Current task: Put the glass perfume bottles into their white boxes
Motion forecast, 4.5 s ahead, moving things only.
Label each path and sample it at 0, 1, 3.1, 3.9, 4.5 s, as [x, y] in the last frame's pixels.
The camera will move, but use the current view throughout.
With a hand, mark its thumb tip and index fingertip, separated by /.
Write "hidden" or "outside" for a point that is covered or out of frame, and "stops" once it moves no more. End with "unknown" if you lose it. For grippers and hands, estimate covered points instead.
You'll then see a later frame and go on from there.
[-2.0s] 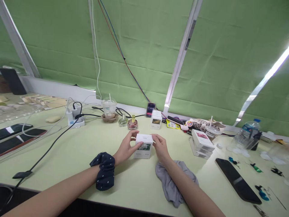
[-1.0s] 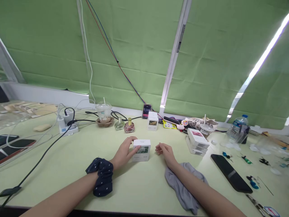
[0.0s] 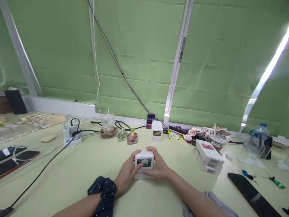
white box with green floral picture: [144, 165] [157, 138] [155, 135] stops
white box with pink floral picture: [209, 152] [209, 152] [160, 137] [153, 147] [150, 149]
left hand: [140, 163]/[140, 152] [153, 142]/[152, 143] [145, 142]/[146, 140] [148, 147]/[150, 144] [143, 141]/[146, 142]
right hand: [144, 173]/[146, 149] [158, 145]/[159, 144] [156, 143]/[168, 125] [153, 149]/[156, 139] [154, 148]/[159, 144]

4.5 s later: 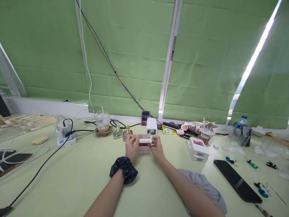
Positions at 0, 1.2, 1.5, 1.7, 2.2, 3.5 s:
white box with pink floral picture: [144, 145] [132, 154] [127, 151] [133, 154] [136, 158] [147, 154]
pink glass perfume bottle with gold cap: [127, 134] [127, 134] hidden hidden hidden [149, 137]
left hand: [138, 137]/[141, 138] [129, 157]/[136, 141] [125, 149]/[127, 138] [126, 150]/[127, 143] [131, 154]/[126, 152] [149, 147]/[148, 139]
right hand: [149, 143]/[153, 140] [140, 138]/[141, 131] unknown

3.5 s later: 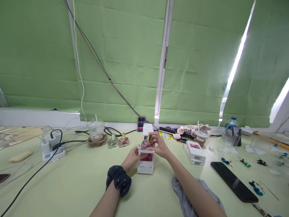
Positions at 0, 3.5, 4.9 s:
white box with pink floral picture: [146, 162] [147, 156] [146, 157]
left hand: [147, 154]/[146, 146] [150, 152]/[149, 148] [145, 145]/[144, 149]
right hand: [146, 149]/[149, 135] [197, 169]/[187, 173] [148, 146]/[146, 146]

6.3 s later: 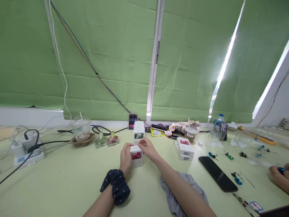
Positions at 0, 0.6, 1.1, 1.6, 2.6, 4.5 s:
white box with pink floral picture: [136, 157] [137, 151] [139, 142] [135, 143] stops
white box with pink floral picture: [185, 146] [185, 146] [185, 146] [185, 146] [185, 146] [126, 157]
left hand: [130, 146]/[133, 148] [136, 149]/[133, 139] [134, 156]/[134, 152] [133, 156]/[135, 153] [131, 155]/[134, 155] [121, 144]/[124, 145]
right hand: [137, 145]/[140, 144] [140, 156]/[140, 148] [142, 146]/[144, 143] [147, 154]/[148, 149] [181, 142]/[188, 144] [130, 159]/[138, 149]

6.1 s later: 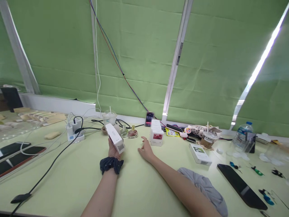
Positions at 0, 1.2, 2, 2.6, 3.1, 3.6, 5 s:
white box with pink floral picture: [115, 139] [128, 137] [154, 148] stops
pink glass perfume bottle with gold cap: [132, 133] [137, 143] [164, 133] [157, 138] [155, 140] [156, 140] hidden
left hand: [109, 136]/[116, 132] [123, 134]/[126, 132] [156, 150]/[153, 138] [156, 150]/[149, 132] [157, 152]/[155, 143] [157, 151]/[155, 144] [154, 148]/[150, 140]
right hand: [140, 150]/[141, 138] [136, 149]/[135, 137] [163, 136]/[173, 130] [158, 141]/[163, 131] [157, 142]/[158, 132] [157, 143]/[156, 137] [163, 142]/[160, 138]

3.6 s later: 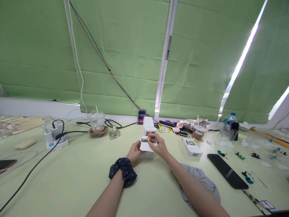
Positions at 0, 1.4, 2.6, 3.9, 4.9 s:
white box with pink floral picture: [147, 149] [148, 148] [148, 147] [148, 149] [150, 141]
left hand: [150, 150]/[148, 143] [147, 147]/[142, 140] [147, 141]/[146, 139] [147, 142]/[145, 139] [144, 151]/[144, 144]
right hand: [150, 142]/[148, 136] [155, 140]/[153, 137] [157, 134]/[152, 133] [152, 139]/[153, 138] [151, 143]/[152, 141]

